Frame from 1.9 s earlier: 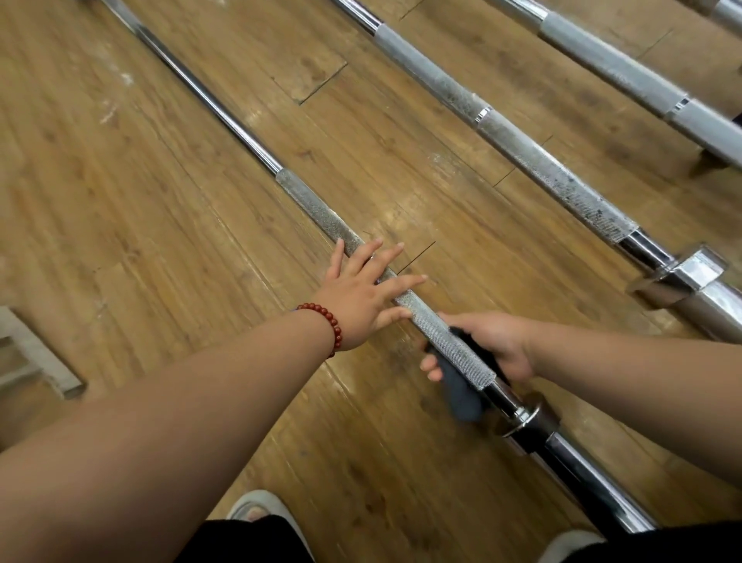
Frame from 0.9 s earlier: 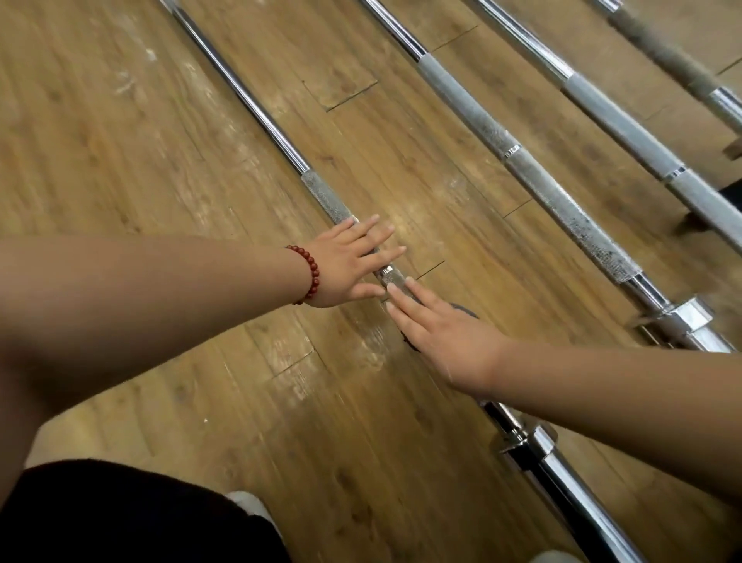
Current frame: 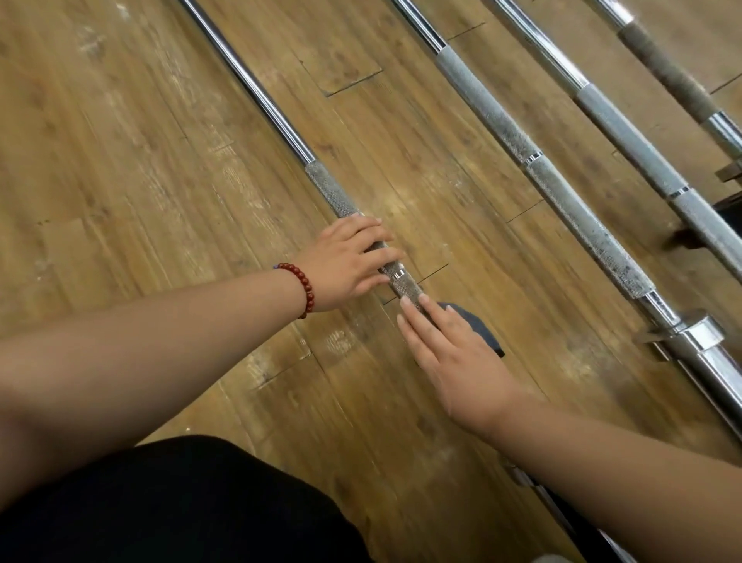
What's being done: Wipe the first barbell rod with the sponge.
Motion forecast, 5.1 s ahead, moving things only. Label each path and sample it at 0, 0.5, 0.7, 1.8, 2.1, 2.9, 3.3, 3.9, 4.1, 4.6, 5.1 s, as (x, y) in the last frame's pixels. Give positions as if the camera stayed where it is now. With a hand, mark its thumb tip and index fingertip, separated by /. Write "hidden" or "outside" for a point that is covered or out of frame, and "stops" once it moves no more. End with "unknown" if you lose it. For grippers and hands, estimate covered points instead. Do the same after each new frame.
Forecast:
dark gray and yellow sponge: (471, 327) (466, 334) (465, 313) (418, 314) (449, 351) (423, 329) (426, 353) (418, 335) (444, 360) (408, 316) (404, 327)
left hand: (388, 276)/(394, 256) (385, 274)/(396, 256) (385, 272)/(396, 255) (382, 276)/(393, 259) (381, 275)/(393, 259) (377, 274)/(393, 258) (376, 276)/(393, 256) (378, 275)/(392, 256) (378, 275)/(397, 252) (365, 259)/(366, 234) (360, 253)/(371, 227)
right hand: (434, 364)/(406, 312) (447, 386)/(417, 347) (415, 339)/(389, 296) (415, 275)/(401, 253) (432, 307)/(415, 322) (401, 275)/(394, 298) (406, 290)/(390, 317) (401, 273)/(384, 300) (417, 302)/(407, 332) (415, 334)/(391, 285) (416, 337)/(381, 293)

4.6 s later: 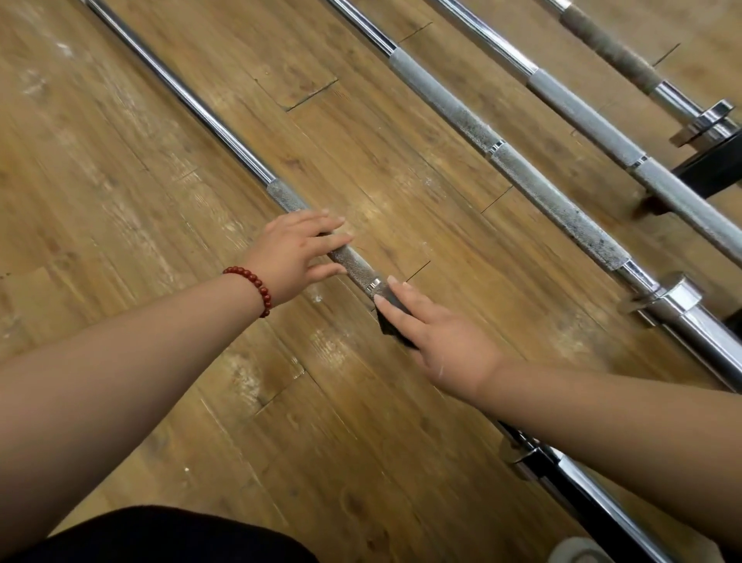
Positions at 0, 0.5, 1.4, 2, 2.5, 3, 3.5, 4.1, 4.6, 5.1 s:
dark gray and yellow sponge: (397, 319) (394, 331) (355, 294) (357, 274) (376, 287) (379, 277) (386, 274) (365, 277) (379, 307) (359, 279)
left hand: (345, 268)/(344, 243) (339, 263)/(347, 235) (322, 249)/(331, 224) (317, 247)/(331, 215) (327, 244)/(339, 215) (324, 240)/(333, 212) (336, 234)/(346, 214) (338, 237)/(349, 210) stops
right hand: (406, 336)/(375, 290) (407, 339)/(365, 300) (368, 295)/(334, 253) (350, 268)/(338, 234) (351, 257)/(344, 256) (345, 245)/(355, 263) (356, 245)/(364, 264) (342, 232)/(340, 257) (356, 253)/(343, 273) (344, 233)/(331, 253)

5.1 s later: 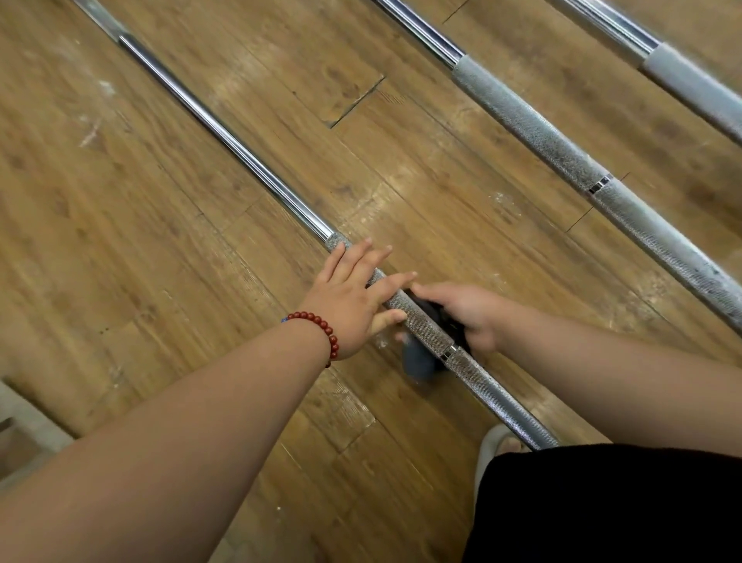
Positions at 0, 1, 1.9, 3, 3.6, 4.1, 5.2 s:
dark gray and yellow sponge: (430, 342) (427, 312) (436, 322) (380, 279) (406, 290) (380, 265) (399, 288)
left hand: (406, 307)/(414, 261) (357, 286)/(363, 245) (356, 283)/(376, 238) (360, 260)/(360, 223) (358, 261)/(355, 222) (335, 241)/(349, 216) (302, 234)/(320, 195)
right hand: (410, 289)/(397, 313) (412, 353)/(379, 312) (434, 368)/(396, 343) (370, 246)/(354, 247) (370, 256)/(364, 281) (352, 235)/(352, 251) (380, 316)/(343, 271)

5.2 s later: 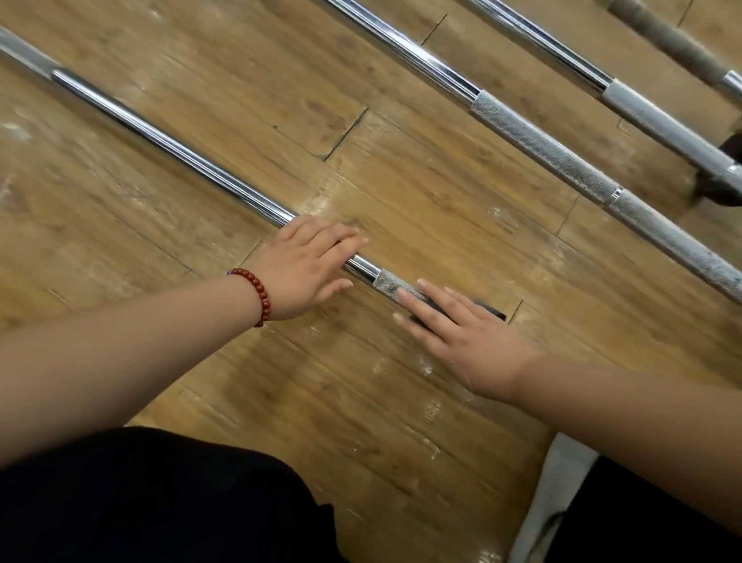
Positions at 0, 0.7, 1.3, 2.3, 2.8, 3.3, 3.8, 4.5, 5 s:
dark gray and yellow sponge: (461, 312) (450, 297) (395, 292) (417, 313) (405, 308) (364, 281) (337, 267) (359, 272) (334, 248)
left hand: (348, 275)/(358, 233) (345, 277)/(357, 233) (316, 274)/(330, 220) (305, 264)/(318, 213) (302, 266)/(317, 213) (301, 268)/(311, 210) (301, 268)/(305, 205) (276, 243)/(285, 190) (249, 231)/(259, 191)
right hand: (442, 343)/(401, 306) (422, 326)/(383, 291) (380, 273)/(362, 253) (379, 273)/(378, 309) (363, 266)/(356, 302) (326, 252)/(331, 257) (304, 227)/(303, 232) (335, 297)/(316, 239) (308, 281)/(275, 237)

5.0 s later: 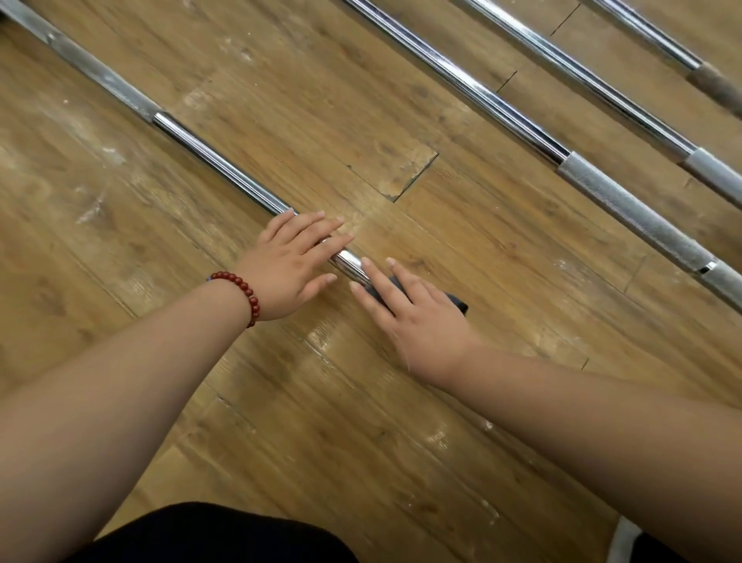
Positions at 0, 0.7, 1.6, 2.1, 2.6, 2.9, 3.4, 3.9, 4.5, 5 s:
dark gray and yellow sponge: (417, 296) (378, 288) (378, 278) (403, 290) (369, 261) (333, 246) (306, 220) (331, 228) (341, 270) (315, 309)
left hand: (333, 272)/(344, 233) (329, 251)/(330, 235) (337, 236)/(345, 220) (337, 232)/(331, 198) (315, 216)/(319, 191) (307, 219)/(320, 186) (264, 189)/(270, 190) (260, 190)/(268, 186) (240, 208)/(248, 200) (188, 246)/(219, 217)
right hand: (390, 327)/(358, 279) (392, 326)/(369, 262) (368, 273)/(369, 242) (366, 251)/(362, 252) (336, 223)/(329, 228) (307, 211)/(298, 215) (290, 201)/(290, 203) (289, 221)/(309, 208) (297, 269)/(306, 218) (251, 280)/(292, 246)

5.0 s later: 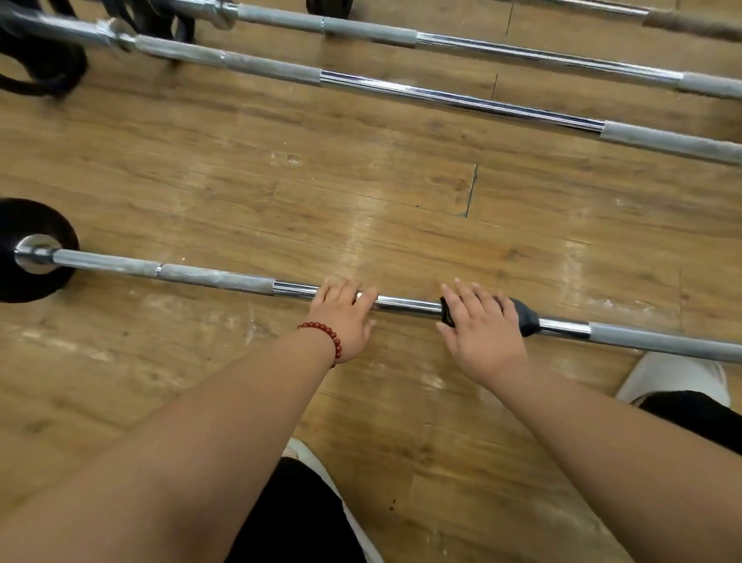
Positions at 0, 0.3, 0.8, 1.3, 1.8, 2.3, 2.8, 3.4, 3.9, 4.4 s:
dark gray and yellow sponge: (493, 316) (454, 320) (453, 339) (452, 346) (434, 334) (446, 327) (387, 316) (320, 324) (330, 321) (337, 311)
left hand: (370, 315)/(374, 285) (365, 326)/(371, 288) (360, 355)/(367, 309) (349, 359)/(346, 306) (325, 353)/(323, 298) (325, 354)/(327, 299) (268, 338)/(276, 292) (275, 351)/(263, 291) (274, 354)/(264, 285) (275, 342)/(268, 274)
right hand: (436, 317)/(443, 280) (420, 330)/(416, 298) (426, 344)/(422, 325) (414, 345)/(429, 344) (403, 367)/(397, 317) (426, 371)/(384, 335) (358, 349)/(333, 320) (324, 340)/(317, 307) (362, 355)/(312, 308) (367, 348)/(313, 304)

